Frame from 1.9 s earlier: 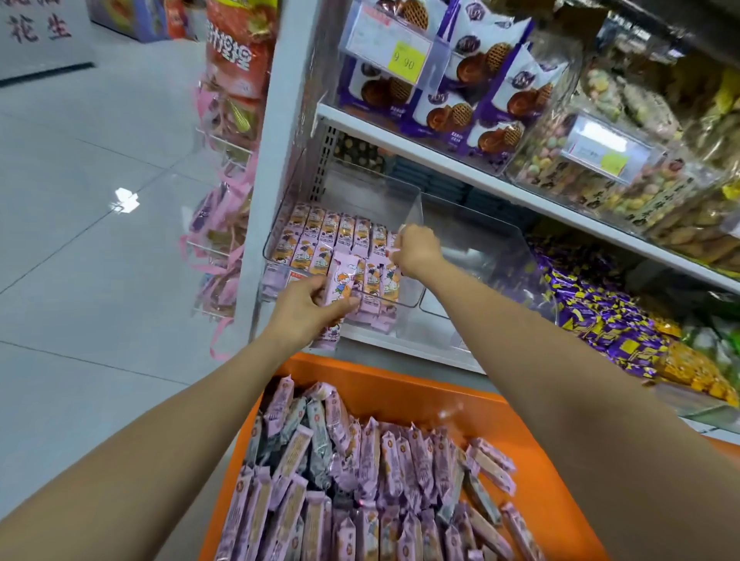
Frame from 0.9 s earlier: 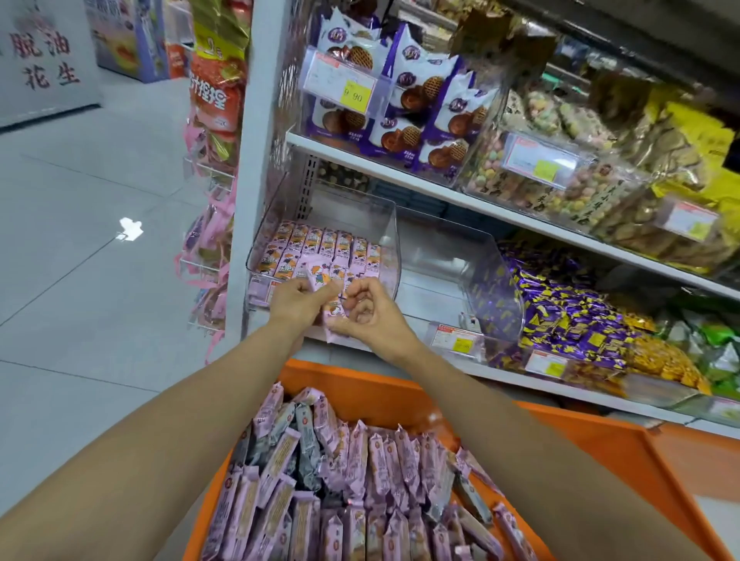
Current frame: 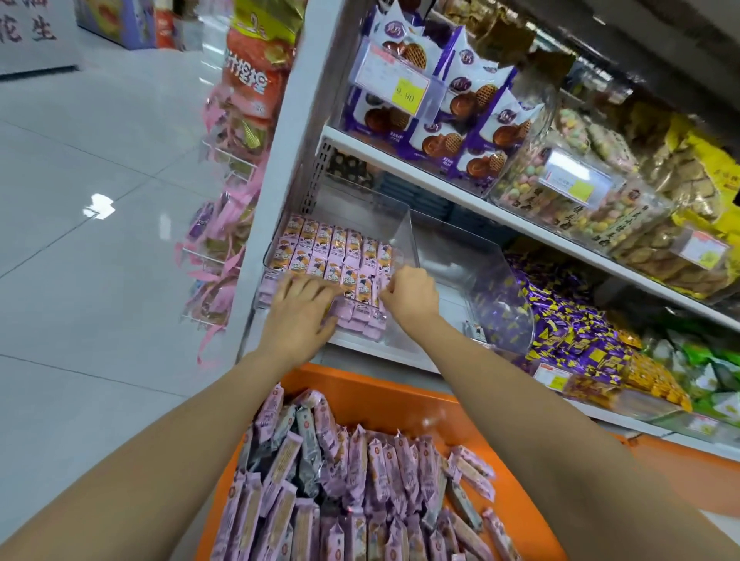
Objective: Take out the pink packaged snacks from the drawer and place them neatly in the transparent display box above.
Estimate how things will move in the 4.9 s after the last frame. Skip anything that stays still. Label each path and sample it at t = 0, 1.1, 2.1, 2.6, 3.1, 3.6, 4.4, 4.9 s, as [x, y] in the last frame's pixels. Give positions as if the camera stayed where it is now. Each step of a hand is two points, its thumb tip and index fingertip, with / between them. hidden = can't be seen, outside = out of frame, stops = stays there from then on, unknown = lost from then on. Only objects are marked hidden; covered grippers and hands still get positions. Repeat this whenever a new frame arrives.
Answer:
pair of pink snack packets: hidden hidden [333, 536] [333, 526] [358, 524] [357, 481] [360, 335] [365, 266]
left hand: [335, 316]/[337, 297] [320, 453]/[317, 446] [344, 524]/[336, 507] [365, 521]/[341, 495] [372, 518]/[356, 507] [376, 484]/[365, 486] [386, 340]/[373, 357] [332, 304]/[327, 276]
right hand: [389, 292]/[394, 297] [365, 419]/[358, 417] [358, 508]/[351, 500] [375, 555]/[402, 517] [390, 508]/[390, 487] [387, 470]/[390, 468] [371, 373]/[394, 329] [363, 278]/[384, 267]

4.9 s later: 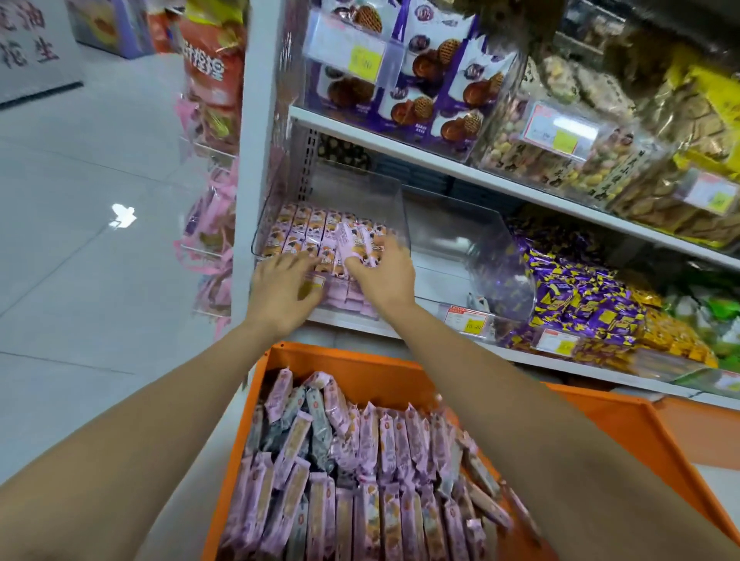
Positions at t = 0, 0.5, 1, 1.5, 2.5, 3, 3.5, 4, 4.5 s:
pair of pink snack packets: [357, 246] [353, 257] stops
pair of pink snack packets: hidden hidden hidden hidden hidden [363, 480] [355, 477] [365, 468] [349, 425]
left hand: [320, 285]/[317, 259] [318, 284]/[322, 263] [346, 272]/[346, 267] [351, 285]/[343, 274] [323, 513]/[333, 479] [376, 502]/[363, 483] [365, 502]/[348, 497] [370, 477]/[363, 467] [363, 435]/[352, 414]
right hand: [349, 257]/[372, 244] [340, 258]/[365, 267] [360, 267]/[366, 260] [370, 274]/[365, 260] [362, 504]/[373, 469] [375, 460]/[379, 451] [389, 510]/[403, 470] [372, 460]/[387, 438] [374, 409]/[379, 393]

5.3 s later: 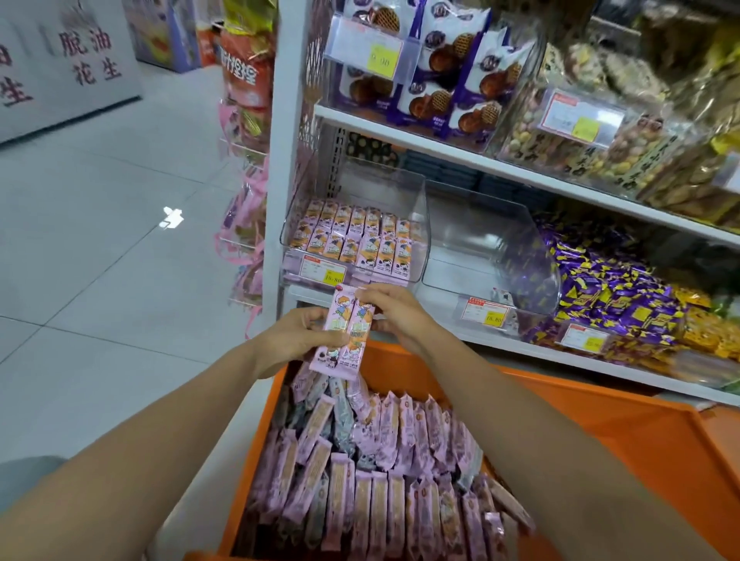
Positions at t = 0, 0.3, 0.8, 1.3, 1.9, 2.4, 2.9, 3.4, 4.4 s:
pair of pink snack packets: [343, 332] [342, 315] [359, 221] [348, 244] [360, 249] [344, 245] stops
left hand: [351, 337]/[353, 325] [347, 317]/[352, 306] [311, 267]/[317, 239] [319, 283]/[325, 252] [327, 280]/[325, 259] [345, 420]/[341, 404] [366, 438]/[379, 403] [354, 456]/[367, 426] [396, 429]/[382, 421]
right hand: [353, 294]/[350, 293] [346, 270]/[347, 276] [377, 189]/[378, 195] [351, 213]/[348, 222] [361, 228]/[357, 233] [388, 331]/[380, 332] [385, 433]/[388, 411] [392, 433]/[390, 417] [422, 451]/[424, 437]

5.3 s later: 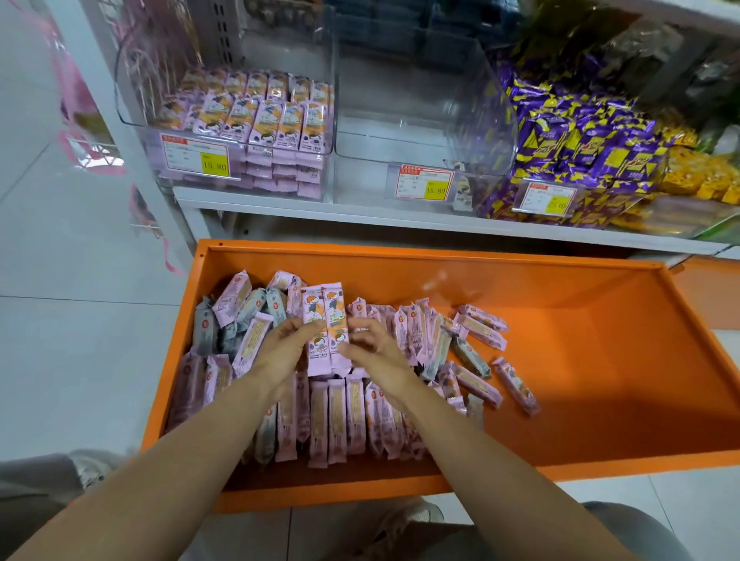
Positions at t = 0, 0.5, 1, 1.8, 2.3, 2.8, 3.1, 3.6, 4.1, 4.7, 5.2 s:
pair of pink snack packets: [325, 330] [291, 280] [217, 159] [173, 102] [177, 115] [174, 106] stops
left hand: [327, 321]/[310, 332] [295, 283]/[290, 285] [176, 133]/[202, 165] [153, 184]/[127, 108] [162, 174]/[138, 135] [200, 212]/[205, 192] [267, 339]/[266, 311] [279, 375]/[287, 334] [296, 334]/[306, 325] [330, 325]/[320, 327] [331, 334]/[320, 330]
right hand: [338, 346]/[343, 324] [280, 314]/[305, 273] [201, 186]/[238, 143] [130, 87]/[197, 91] [171, 118]/[193, 122] [229, 138]/[211, 131] [303, 255]/[290, 248] [310, 350]/[309, 332] [341, 335]/[340, 325] [369, 349]/[387, 329] [376, 337]/[383, 325]

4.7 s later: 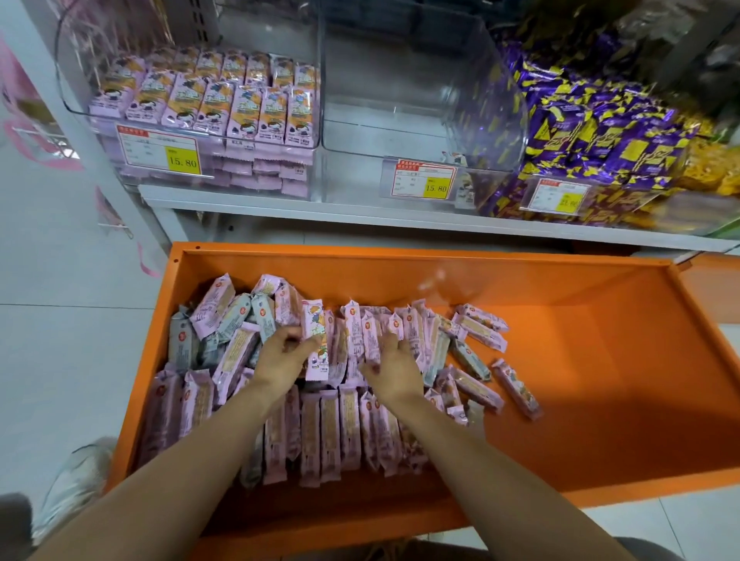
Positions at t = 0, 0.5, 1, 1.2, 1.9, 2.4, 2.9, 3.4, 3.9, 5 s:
pair of pink snack packets: [314, 339] [337, 338] [325, 323] [312, 312] [259, 217] [210, 44] [261, 49] [256, 57] [265, 64] [264, 58]
left hand: [320, 335]/[310, 336] [322, 345]/[310, 340] [327, 330]/[311, 328] [323, 319]/[318, 313] [278, 226]/[256, 216] [142, 118]/[166, 101] [164, 151]/[168, 118] [161, 151]/[167, 119] [160, 150]/[170, 123] [167, 154]/[168, 123]
right hand: [363, 358]/[383, 335] [371, 346]/[378, 332] [352, 343]/[349, 322] [341, 334]/[336, 314] [246, 263]/[274, 206] [205, 65]/[230, 41] [241, 48]/[284, 46] [239, 67]/[274, 76] [273, 88]/[285, 60] [255, 68]/[257, 51]

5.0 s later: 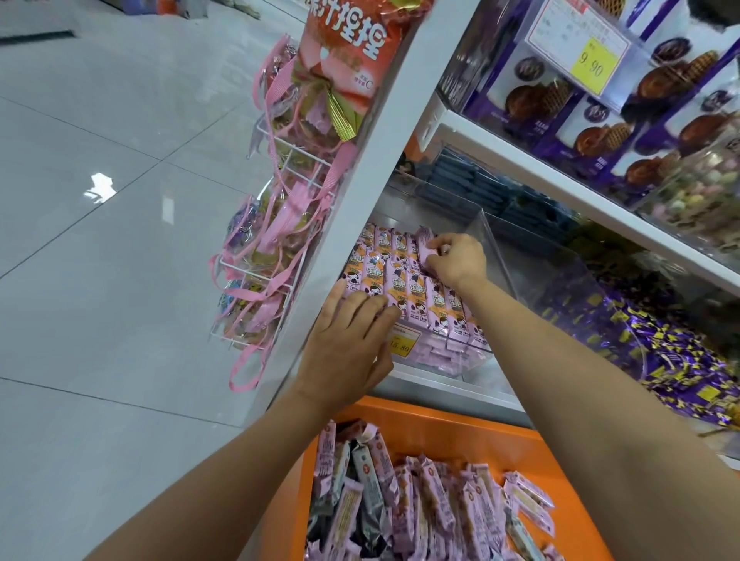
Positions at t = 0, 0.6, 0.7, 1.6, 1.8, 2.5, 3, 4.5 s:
pair of pink snack packets: [432, 250] [431, 246] [431, 246] [444, 252] [445, 252] [452, 262] stops
left hand: [384, 334]/[388, 307] [384, 335]/[390, 305] [385, 335]/[391, 306] [383, 333]/[386, 305] [384, 335]/[386, 307] [401, 496]/[407, 468] [388, 525]/[394, 502] [399, 461]/[389, 456]
right hand: [430, 259]/[430, 245] [415, 259]/[438, 243] [417, 255]/[439, 241] [430, 257]/[429, 258] [431, 257]/[430, 258] [482, 391]/[467, 394] [427, 508]/[420, 507] [402, 516]/[417, 498]

